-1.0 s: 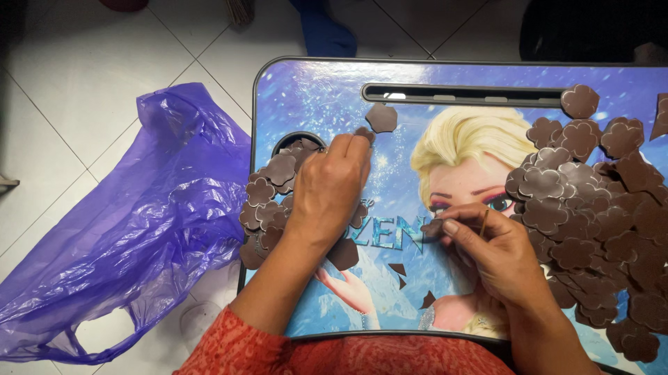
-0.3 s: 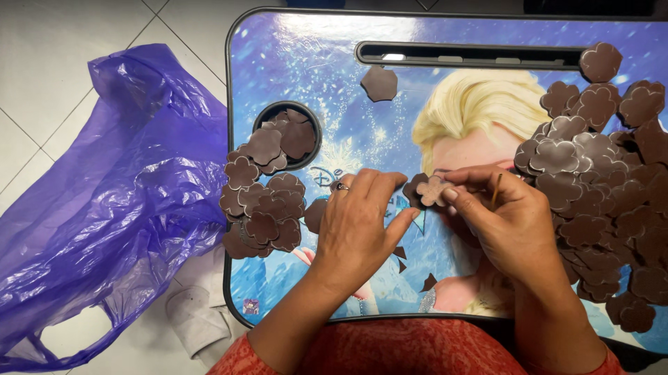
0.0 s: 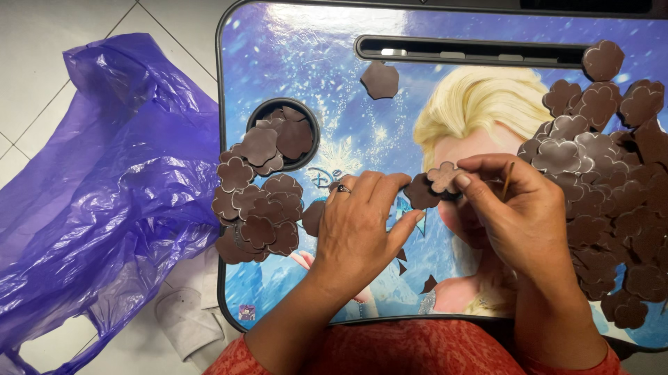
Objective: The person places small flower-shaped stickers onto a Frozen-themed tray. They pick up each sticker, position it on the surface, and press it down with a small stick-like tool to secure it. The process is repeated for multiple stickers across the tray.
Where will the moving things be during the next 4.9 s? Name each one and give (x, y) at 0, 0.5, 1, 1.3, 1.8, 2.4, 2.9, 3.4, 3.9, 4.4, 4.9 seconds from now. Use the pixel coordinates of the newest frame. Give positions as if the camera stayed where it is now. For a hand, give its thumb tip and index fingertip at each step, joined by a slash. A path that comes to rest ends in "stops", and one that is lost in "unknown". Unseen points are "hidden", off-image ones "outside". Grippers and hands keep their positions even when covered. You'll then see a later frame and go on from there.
tan flower-shaped template: (446, 178) (430, 194) (424, 201) (424, 201) (427, 201) (425, 205) stops
dark brown cut-out piece: (423, 192) (421, 197) (422, 196) (422, 197) (425, 198) (423, 203) stops
thin wooden stick tool: (507, 180) (494, 191) (483, 197) (483, 199) (501, 201) (486, 213) stops
left hand: (418, 216)/(405, 181) (426, 221)/(407, 191) (419, 230)/(407, 196) (421, 227)/(407, 199) (420, 220)/(407, 203) (417, 220)/(413, 193) stops
right hand: (466, 178)/(465, 169) (450, 190)/(446, 178) (440, 194)/(441, 181) (442, 194)/(443, 182) (461, 194)/(455, 181) (445, 211)/(445, 187) (442, 212)/(442, 184) (447, 209)/(444, 182) (444, 222)/(446, 189) stops

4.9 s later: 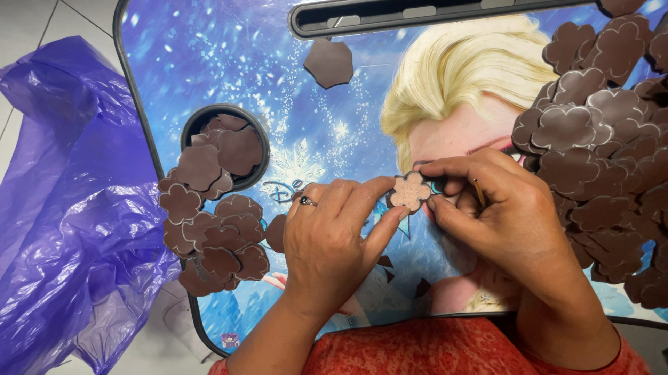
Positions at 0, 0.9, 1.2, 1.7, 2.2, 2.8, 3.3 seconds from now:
thin wooden stick tool: (480, 193) (468, 197) (467, 198) (469, 199) (465, 199) (477, 197) (490, 194)
left hand: (402, 208)/(391, 183) (400, 209)/(384, 183) (401, 210)/(386, 184) (401, 210)/(388, 184) (386, 200)/(386, 184) (383, 219)/(406, 184) (392, 228)/(404, 188)
right hand: (431, 206)/(428, 167) (423, 208)/(418, 168) (425, 210)/(417, 170) (424, 212)/(417, 169) (426, 210)/(417, 171) (471, 185)/(458, 175) (491, 199)/(473, 183)

